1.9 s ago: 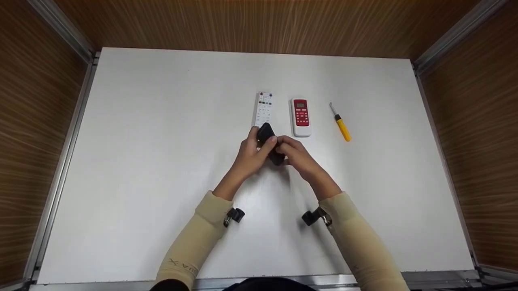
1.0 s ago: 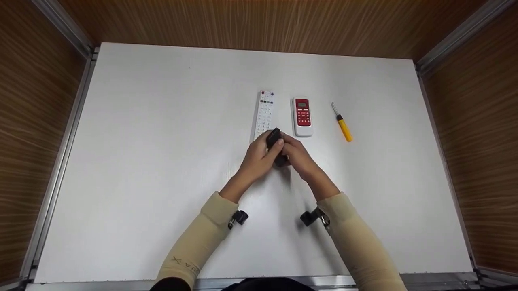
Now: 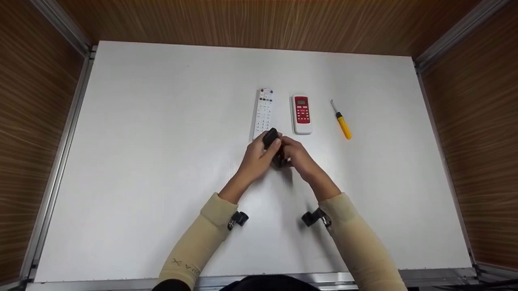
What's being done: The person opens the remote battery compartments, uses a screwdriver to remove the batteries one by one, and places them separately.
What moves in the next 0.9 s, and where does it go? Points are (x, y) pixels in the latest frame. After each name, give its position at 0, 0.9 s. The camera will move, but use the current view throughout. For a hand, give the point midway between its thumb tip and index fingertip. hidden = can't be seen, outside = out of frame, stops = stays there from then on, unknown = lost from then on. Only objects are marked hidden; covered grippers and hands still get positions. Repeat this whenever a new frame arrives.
right hand: (282, 143) (296, 147)

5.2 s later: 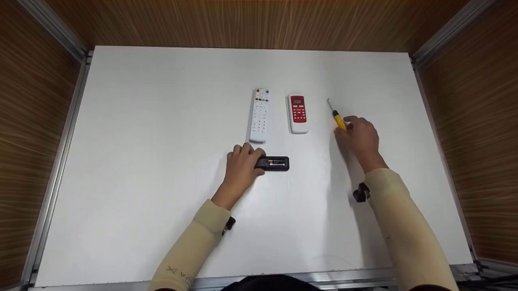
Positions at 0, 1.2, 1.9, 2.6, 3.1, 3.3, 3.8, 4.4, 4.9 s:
yellow-handled screwdriver: (338, 118) (328, 137) (306, 152) (294, 156) (293, 161) (293, 171) (297, 160) (289, 155) (287, 182)
right hand: (346, 122) (335, 129) (313, 144) (294, 155) (292, 160) (290, 166) (296, 157) (287, 155) (287, 181)

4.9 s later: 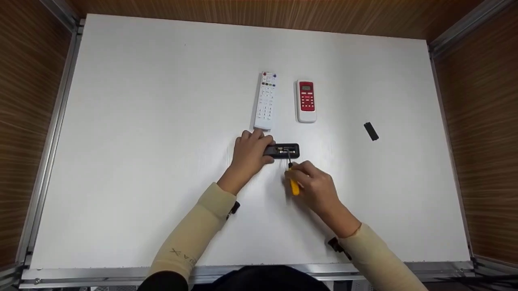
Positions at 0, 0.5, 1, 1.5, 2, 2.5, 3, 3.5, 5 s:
yellow-handled screwdriver: (292, 173) (308, 148) (298, 149) (304, 170) (311, 158) (309, 146) (306, 144) (298, 149) hidden
right hand: (292, 172) (312, 146) (300, 151) (301, 165) (310, 154) (311, 142) (308, 142) (299, 147) (288, 143)

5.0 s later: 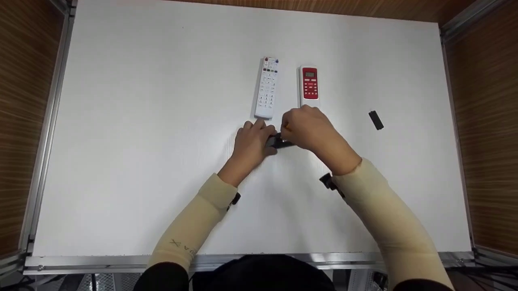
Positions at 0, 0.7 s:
right hand: (290, 132) (294, 155)

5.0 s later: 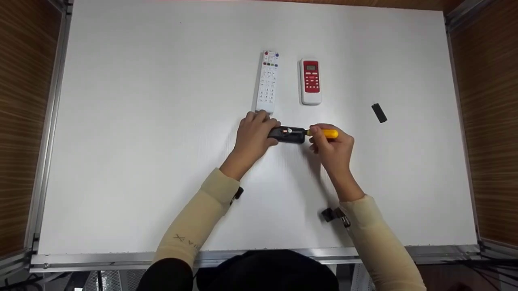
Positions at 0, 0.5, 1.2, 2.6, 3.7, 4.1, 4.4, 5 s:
yellow-handled screwdriver: (316, 133) (316, 139) (317, 136) (311, 142) (302, 154) (301, 151) (304, 145) (307, 147)
small black battery: (296, 131) (293, 136) (301, 137) (295, 164) stops
small black battery: (291, 132) (291, 132) (291, 131) (292, 132) (292, 131) (293, 128) (291, 63) (291, 63)
right hand: (315, 126) (315, 132) (318, 131) (309, 138) (301, 151) (295, 156) (299, 151) (301, 153)

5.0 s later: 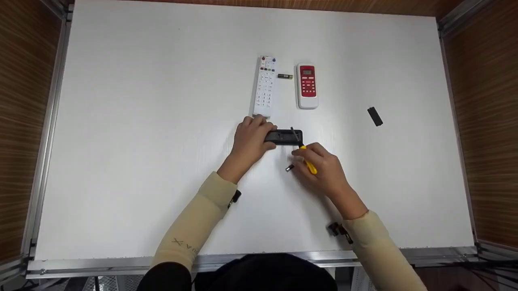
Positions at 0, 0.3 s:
yellow-handled screwdriver: (303, 150) (309, 124)
right hand: (298, 156) (309, 121)

